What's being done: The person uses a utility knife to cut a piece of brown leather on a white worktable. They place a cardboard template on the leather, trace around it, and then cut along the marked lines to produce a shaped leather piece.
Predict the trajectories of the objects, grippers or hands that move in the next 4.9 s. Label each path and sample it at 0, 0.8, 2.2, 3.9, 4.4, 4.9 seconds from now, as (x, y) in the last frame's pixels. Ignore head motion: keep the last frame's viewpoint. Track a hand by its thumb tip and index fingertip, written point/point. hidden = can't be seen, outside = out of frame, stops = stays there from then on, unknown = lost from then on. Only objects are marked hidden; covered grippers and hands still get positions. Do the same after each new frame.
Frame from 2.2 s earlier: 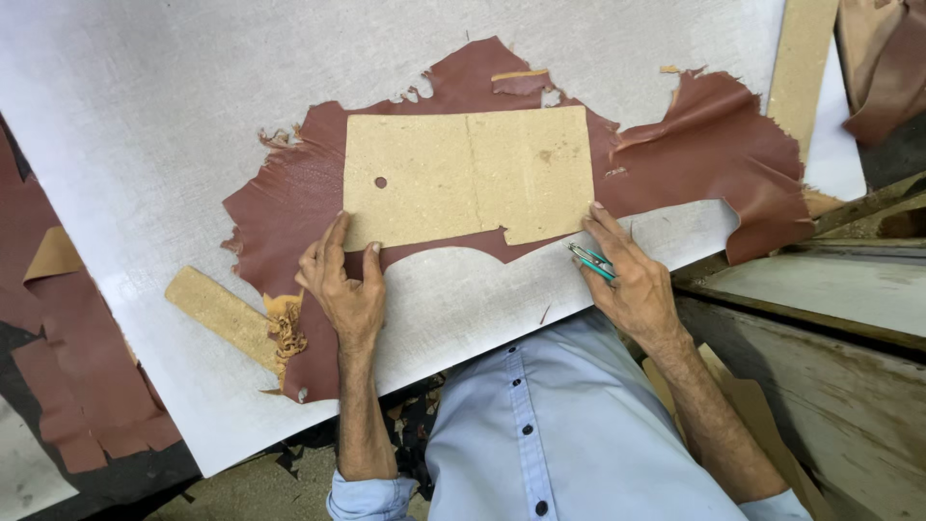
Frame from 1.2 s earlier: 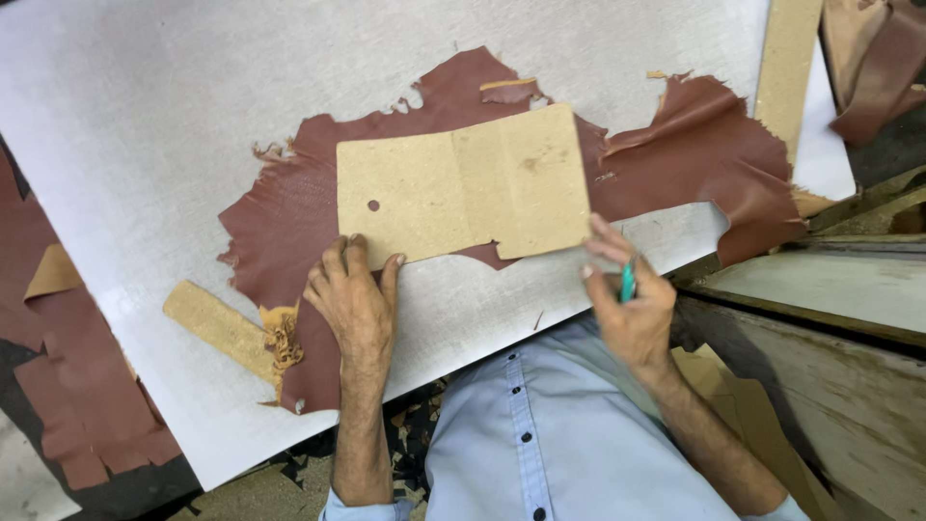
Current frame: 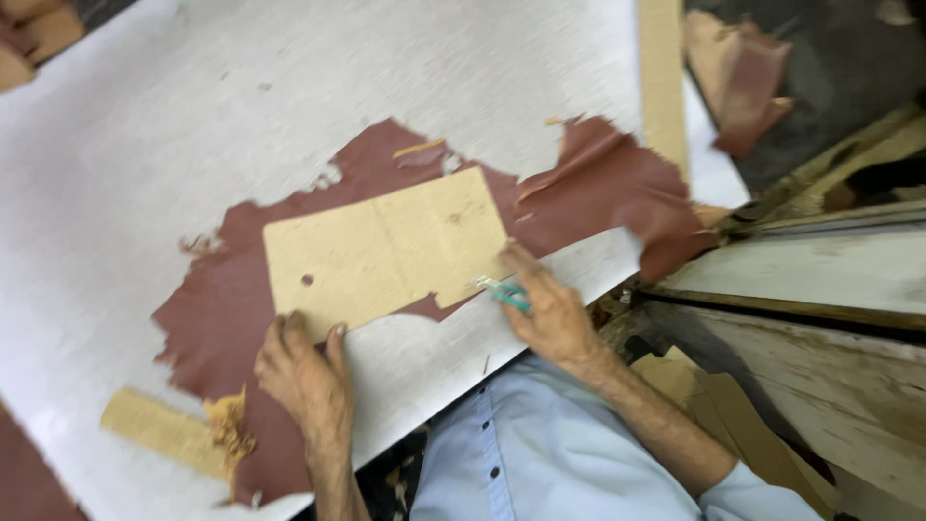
teal utility knife: (505, 292) (582, 168) (467, 233) (434, 292) (425, 296) (440, 299)
large notched cardboard template: (385, 250) (438, 105) hidden (338, 121) stops
left hand: (342, 334)/(297, 316) (367, 321)/(290, 305) (89, 438)/(70, 430) unknown
right hand: (506, 299)/(510, 249) (549, 169)/(533, 166) (452, 242)/(462, 226) (441, 294)/(445, 286) (433, 298)/(437, 293) (441, 295)/(447, 290)

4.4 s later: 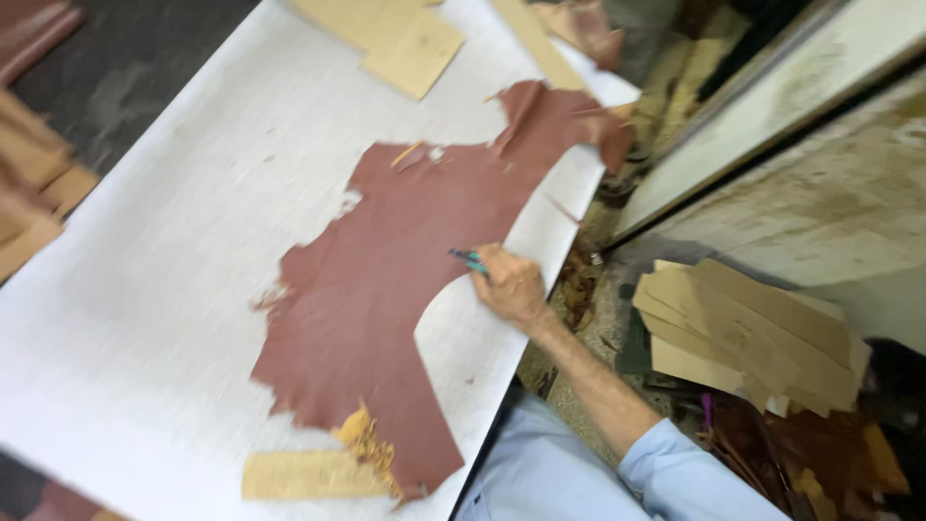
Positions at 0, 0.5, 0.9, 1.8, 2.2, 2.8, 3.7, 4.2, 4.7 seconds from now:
teal utility knife: (469, 260) (481, 258) (479, 252) (453, 203) (393, 225) (463, 228) (449, 237) (379, 260) (368, 247)
cardboard template labelled 2XL: hidden hidden hidden (405, 275) (343, 296) (338, 297) (339, 295) (333, 295) (339, 304)
brown leather scrap with tan underside: hidden outside outside (96, 442) (124, 490) stops
right hand: (476, 258)/(477, 253) (481, 253)/(483, 248) (464, 253)/(468, 244) (431, 227)/(429, 227) (383, 239)/(391, 233) (454, 232)/(452, 222) (444, 242)/(444, 228) (377, 262)/(366, 254) (365, 255)/(356, 238)

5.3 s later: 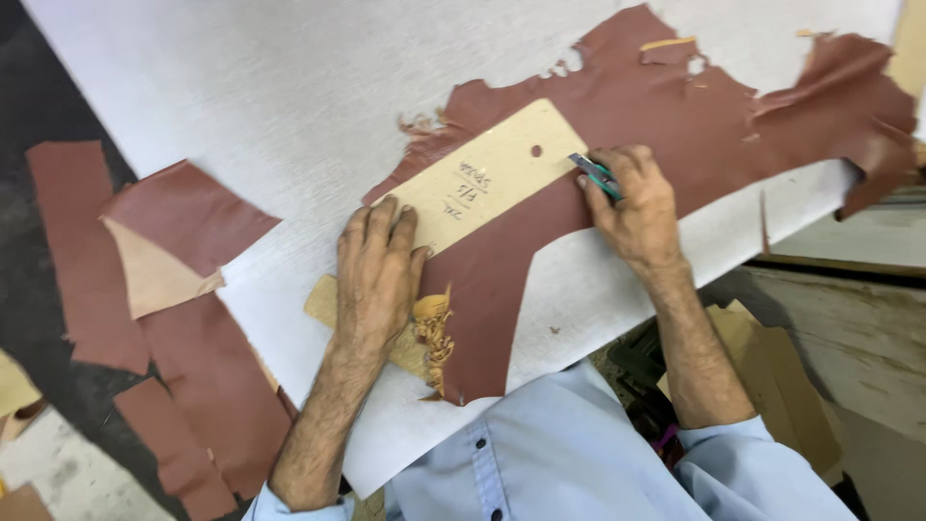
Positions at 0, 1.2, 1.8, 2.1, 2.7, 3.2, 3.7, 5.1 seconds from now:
teal utility knife: (596, 175) (904, 72) (905, 52) outside (726, 136) (877, 151) (860, 112) (861, 145)
long narrow cardboard template: (912, 51) (912, 51) (924, 1) outside (735, 170) (729, 173) (714, 176) (735, 162)
left hand: (424, 253)/(407, 211) (712, 243)/(662, 164) (695, 260)/(650, 192) (687, 290)/(636, 224) (638, 255)/(623, 228) (642, 240)/(631, 203) (636, 234)/(628, 202) (616, 240)/(610, 209)
right hand: (589, 181)/(599, 155) (882, 79)/outside (862, 71)/(900, 59) outside (753, 140)/(730, 127) (862, 146)/(889, 132) (841, 124)/(855, 136) (839, 137)/(849, 120)

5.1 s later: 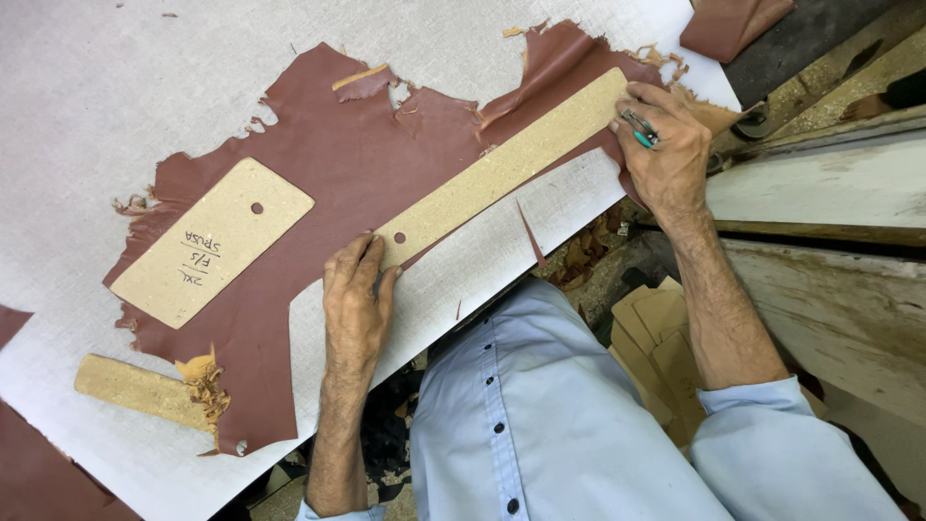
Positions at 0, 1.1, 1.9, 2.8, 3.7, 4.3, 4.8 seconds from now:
teal utility knife: (639, 129) (643, 152) (667, 151) (505, 213) (553, 193) (832, 51) (641, 72)
long narrow cardboard template: (495, 174) (507, 167) (518, 158) (532, 154) (534, 164) (503, 172) (486, 186)
left hand: (396, 271)/(380, 242) (394, 270)/(385, 240) (367, 259)/(359, 227) (437, 204)/(467, 182) (444, 208)/(498, 159) (424, 216)/(486, 172) (574, 151)/(608, 93)
right hand: (616, 124)/(622, 104) (644, 134)/(637, 109) (653, 152)/(665, 120) (530, 214)/(509, 207) (500, 250)/(480, 231) (712, 102)/(692, 83) (644, 89)/(647, 64)

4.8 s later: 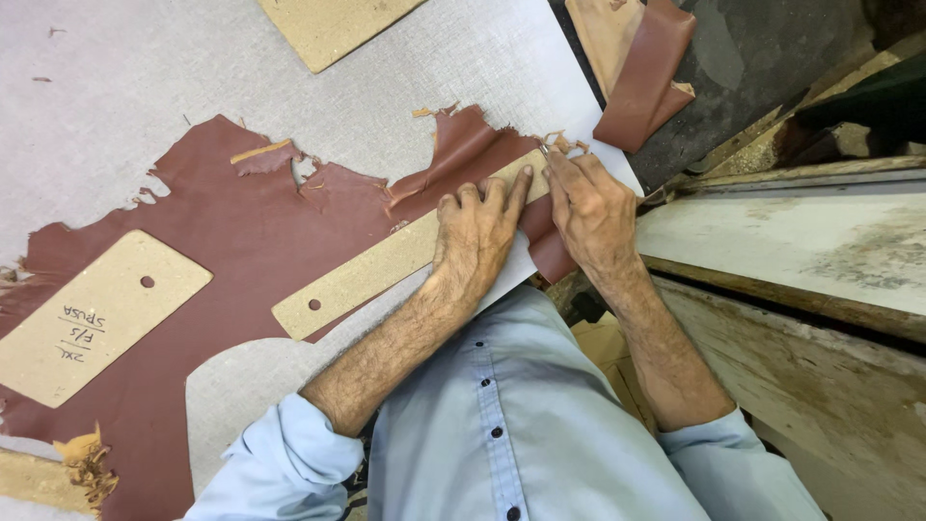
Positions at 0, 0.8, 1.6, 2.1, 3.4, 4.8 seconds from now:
teal utility knife: (550, 156) (569, 215) (758, 101) (455, 183) (474, 203) (565, 227)
long narrow cardboard template: (409, 246) (413, 248) (407, 241) (430, 228) (435, 244) (430, 233)
ragged brown leather offcut: (550, 239) (550, 239) (683, 118) (623, 69) stops
left hand: (495, 218)/(525, 168) (486, 227)/(524, 171) (480, 212)/(518, 165) (454, 314)/(399, 264) (526, 321)/(460, 254) (412, 363)/(357, 296)
right hand: (553, 172)/(554, 150) (576, 241)/(572, 211) (704, 95)/(725, 95) (470, 188)/(458, 174) (443, 240)/(419, 220) (534, 221)/(570, 169)

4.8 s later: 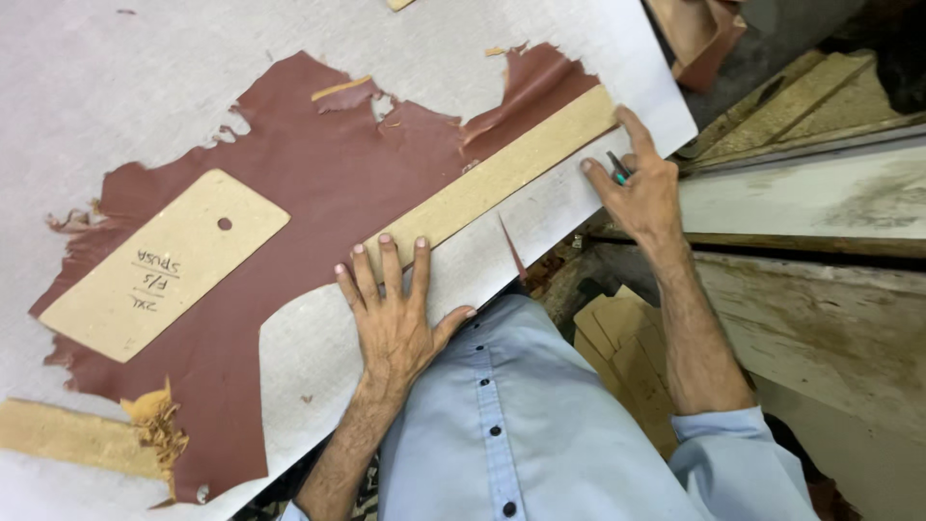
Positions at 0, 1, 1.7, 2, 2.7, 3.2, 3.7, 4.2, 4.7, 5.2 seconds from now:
teal utility knife: (618, 169) (606, 180) (585, 240) (423, 299) (404, 291) (589, 257) (604, 104) (680, 113) (574, 157) (399, 310)
long narrow cardboard template: (485, 184) (475, 192) (502, 176) (510, 171) (520, 168) (507, 191) (289, 192) (285, 188) (291, 194) (253, 249)
long brown leather strip: hidden hidden hidden hidden hidden hidden (474, 181) (538, 146) (496, 198) (358, 361)
left hand: (474, 311)/(421, 243) (462, 315)/(412, 251) (338, 289)/(333, 267) (424, 208)/(448, 191) (438, 231)/(475, 190) (434, 281)/(433, 219) (364, 327)/(290, 305) (377, 303)/(302, 292) (389, 288)/(308, 278) (376, 407)/(356, 362)
right hand: (587, 166)/(623, 112) (573, 178)/(612, 125) (581, 241)/(581, 223) (417, 304)/(414, 279) (415, 301)/(407, 285) (563, 248)/(576, 221) (576, 125)/(596, 123) (636, 98)/(650, 97) (544, 158)/(558, 142) (365, 330)/(354, 311)

